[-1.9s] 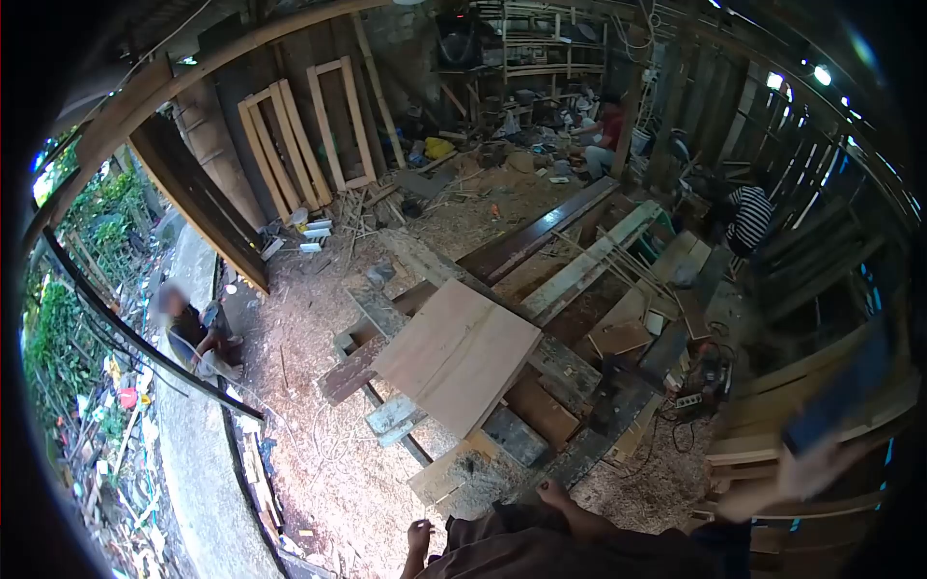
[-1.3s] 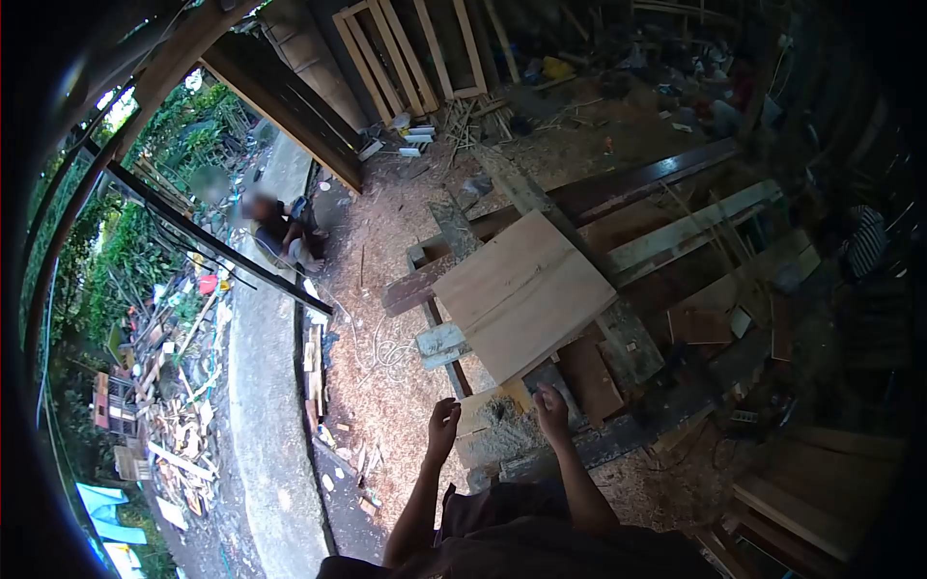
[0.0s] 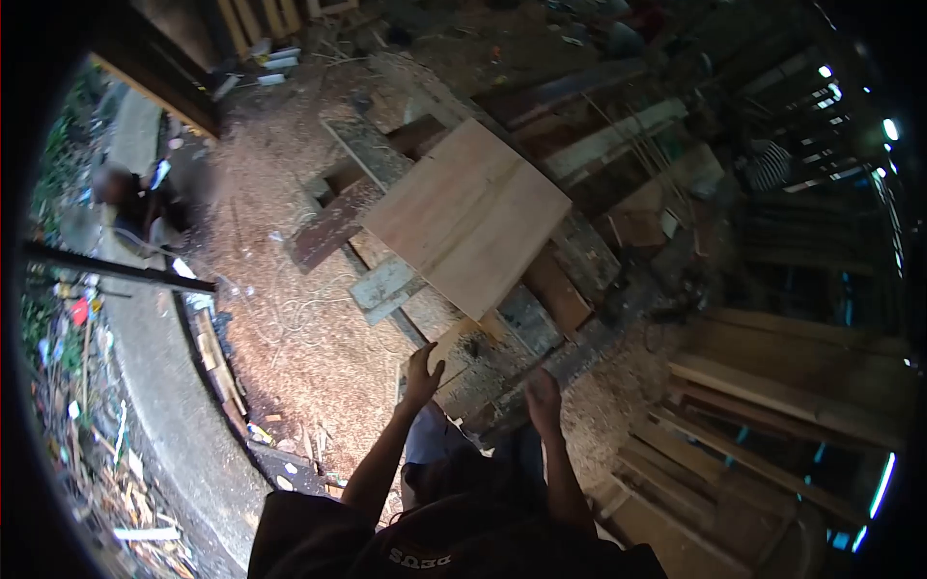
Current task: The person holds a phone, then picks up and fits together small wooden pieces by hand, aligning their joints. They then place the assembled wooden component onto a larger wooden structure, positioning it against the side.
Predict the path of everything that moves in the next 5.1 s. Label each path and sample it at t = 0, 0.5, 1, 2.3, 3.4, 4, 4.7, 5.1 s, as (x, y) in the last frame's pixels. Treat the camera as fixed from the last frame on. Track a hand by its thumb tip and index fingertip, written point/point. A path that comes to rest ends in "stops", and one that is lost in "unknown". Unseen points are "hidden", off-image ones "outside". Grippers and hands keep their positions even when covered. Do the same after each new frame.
wide brown wooden board: (637, 227) (637, 227) (637, 227) (637, 227) (640, 229) (663, 245) (701, 300) (733, 288)
left hand: (443, 362)/(435, 341) (430, 356)/(430, 336) (481, 330)/(486, 303) (579, 300)/(580, 280) (636, 251)/(632, 231) (650, 254)/(649, 231) (697, 311)/(701, 305) (732, 305)/(739, 299)
right hand: (528, 381)/(540, 366) (468, 358)/(478, 344) (501, 346)/(510, 337) (576, 291)/(599, 262) (650, 246)/(651, 234) (671, 263)/(673, 248) (717, 319)/(718, 309) (737, 323)/(743, 312)

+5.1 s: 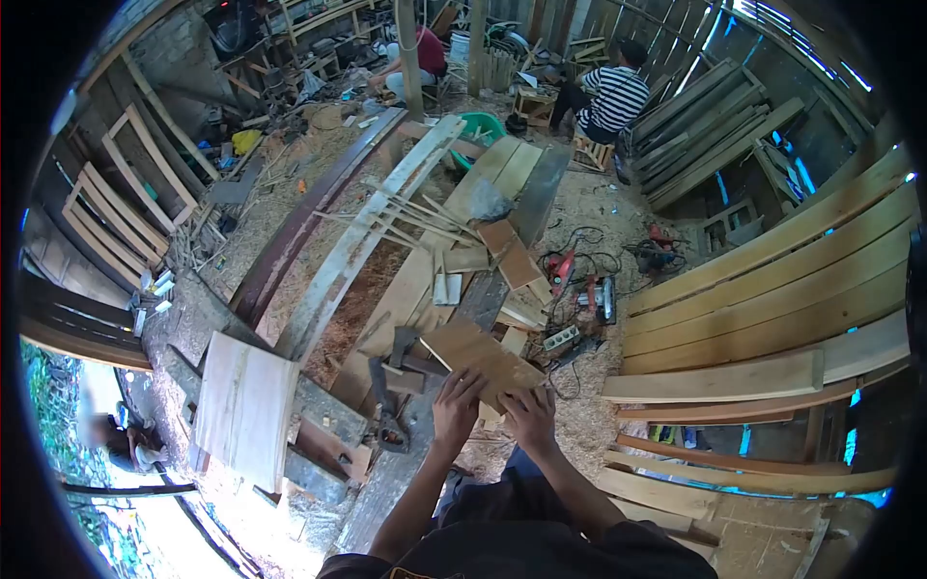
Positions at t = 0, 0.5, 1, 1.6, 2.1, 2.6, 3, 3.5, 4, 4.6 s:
wide brown wooden board: (481, 362) (501, 271) (491, 236) (461, 285) (395, 394) (401, 457) (459, 513) outside outside outside
narrow brown wooden board: (510, 253) (510, 253) (523, 217) (470, 276) (398, 352) (406, 404) (463, 471) (436, 539) (330, 570) (315, 559)
left hand: (476, 395)/(483, 380) (487, 302)/(493, 293) (487, 271)/(490, 264) (461, 310)/(461, 297) (390, 385)/(385, 360) (429, 452)/(427, 428) (455, 494)/(451, 477) (435, 555)/(426, 545) outside/(311, 575) (300, 574)/(291, 566)
right hand: (505, 412)/(500, 396) (528, 262)/(539, 252) (543, 227)/(544, 225) (496, 272)/(498, 268) (427, 359)/(430, 327) (460, 469)/(439, 384) (494, 500)/(487, 457) (456, 577)/(456, 553) outside (330, 563)/(323, 556)

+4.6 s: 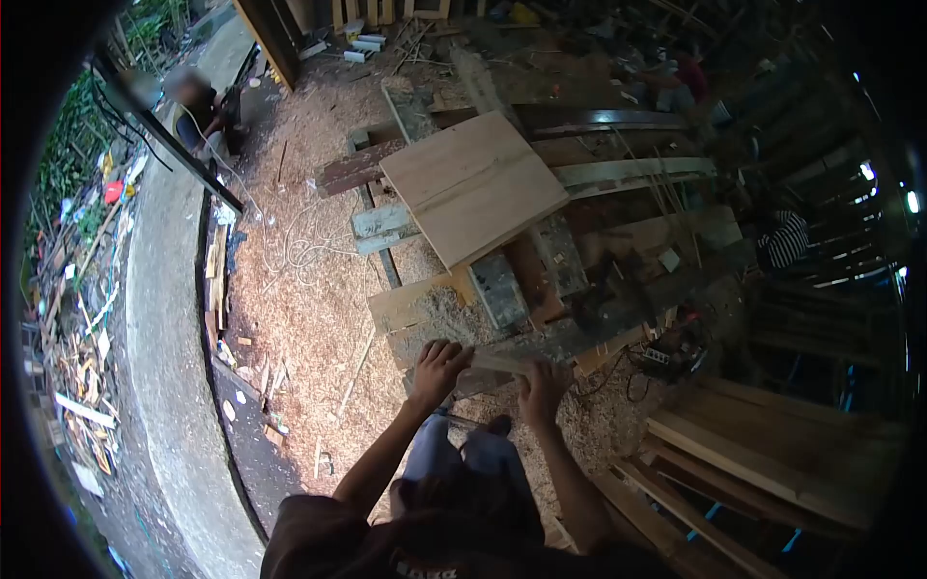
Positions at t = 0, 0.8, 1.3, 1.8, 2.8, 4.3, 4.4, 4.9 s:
wide brown wooden board: (490, 371) (467, 354) (495, 352) (495, 354) (515, 389) (634, 532) (632, 534) (619, 521)
narrow brown wooden board: (498, 360) (475, 344) (505, 337) (512, 346) (535, 376) (657, 544) (654, 547) (637, 533)
left hand: (465, 366)/(470, 351) (446, 346)/(455, 329) (491, 341)/(506, 324) (476, 353)/(481, 331) (497, 379)/(507, 370) (608, 545)/(644, 523) (609, 545)/(645, 527) (604, 531)/(632, 515)
right hand: (517, 374)/(525, 362) (494, 363)/(502, 348) (504, 341)/(512, 322) (501, 361)/(504, 343) (533, 402)/(540, 388) (638, 549)/(647, 545) (635, 549)/(645, 544) (616, 535)/(627, 531)

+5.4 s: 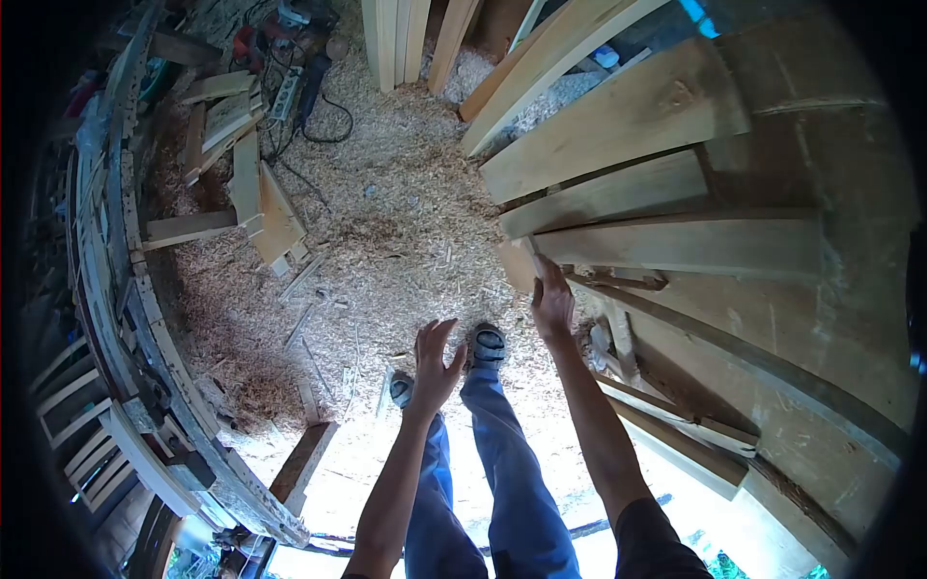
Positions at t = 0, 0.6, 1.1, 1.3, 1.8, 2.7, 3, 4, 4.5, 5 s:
small tan wooden block: hidden hidden hidden hidden hidden (85, 188) (85, 188) (47, 238) hidden hidden
left hand: (466, 347)/(454, 320) (317, 452)/(288, 419) (141, 499)/(127, 480) (127, 472)/(116, 455) (77, 400)/(72, 387) (70, 205)/(69, 210) (101, 209)/(94, 218) unknown
right hand: (539, 281)/(539, 253) (419, 442)/(402, 399) (118, 502)/(84, 473) (101, 464)/(77, 438) (53, 365)/(43, 342) (77, 164)/(73, 162) (92, 184)/(86, 181) (53, 237)/(46, 223) unknown

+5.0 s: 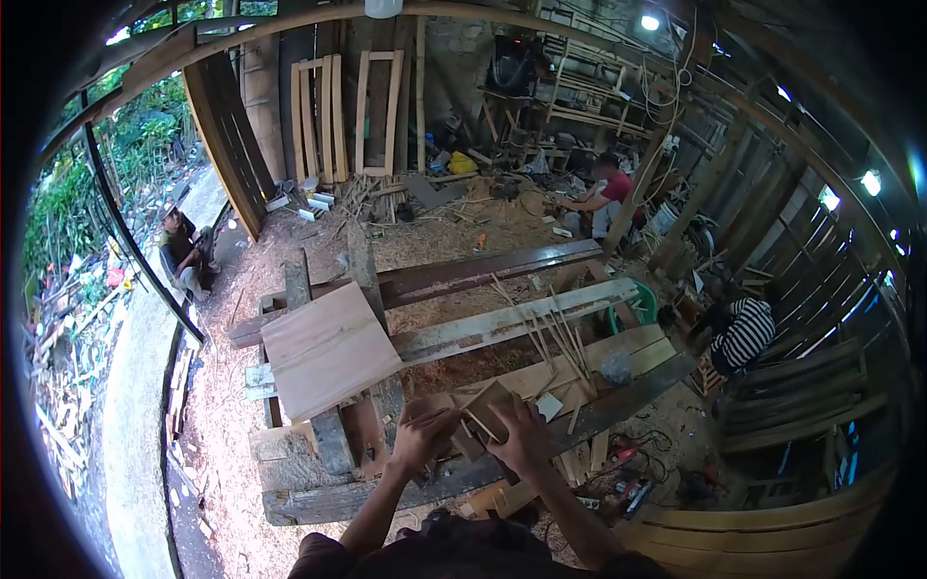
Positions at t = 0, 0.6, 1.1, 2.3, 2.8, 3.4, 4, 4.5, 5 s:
small tan wooden block: (492, 410) (491, 435) (538, 456) (477, 508) (499, 514) (520, 443) (543, 434) (531, 430) (521, 430)
small white square piece: (547, 407) (547, 407) (547, 407) (547, 407) (547, 407) (547, 407) (565, 414) (537, 441) (525, 442)
left hand: (451, 428)/(457, 412) (447, 444)/(451, 430) (492, 464)/(498, 448) (462, 524)/(469, 483) (481, 532)/(494, 489) (524, 459)/(505, 435) (539, 448)/(529, 425) (525, 456)/(515, 431) (536, 455)/(511, 430)
right hand: (492, 440)/(493, 404) (488, 464)/(490, 434) (533, 483)/(538, 457) (479, 528)/(483, 486) (496, 536)/(525, 502) (544, 417)/(556, 396) (568, 424)/(570, 414) (547, 452)/(544, 432) (538, 448)/(524, 429)

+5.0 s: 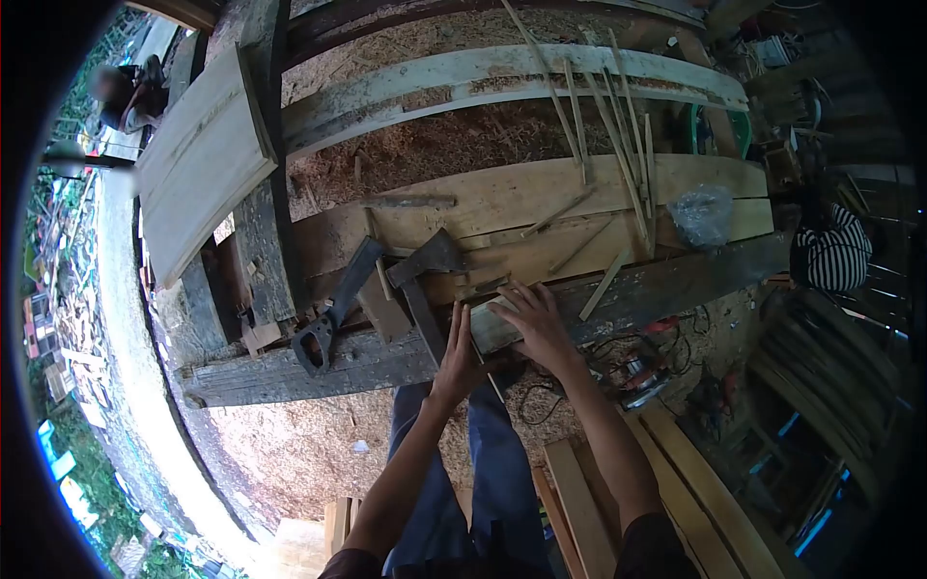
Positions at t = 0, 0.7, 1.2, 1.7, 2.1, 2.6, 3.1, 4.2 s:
small tan wooden block: (485, 307) (525, 343) (560, 346) (534, 426) (483, 496) (426, 466) (391, 385) hidden
small white square piece: (492, 326) (523, 336) (545, 342) (524, 422) (458, 482) (398, 453) (367, 378) (435, 333)
left hand: (504, 362)/(465, 303) (513, 354)/(518, 305) (526, 359)/(548, 314) (507, 433)/(542, 395) (436, 492)/(472, 463) (387, 467)/(397, 435) (364, 400)/(365, 364) (461, 374)/(475, 362)
right hand: (515, 341)/(495, 303) (531, 359)/(536, 312) (549, 366)/(583, 317) (526, 436)/(554, 397) (455, 510)/(502, 503) (420, 500)/(447, 492) (385, 480)/(404, 469) (470, 360)/(485, 352)

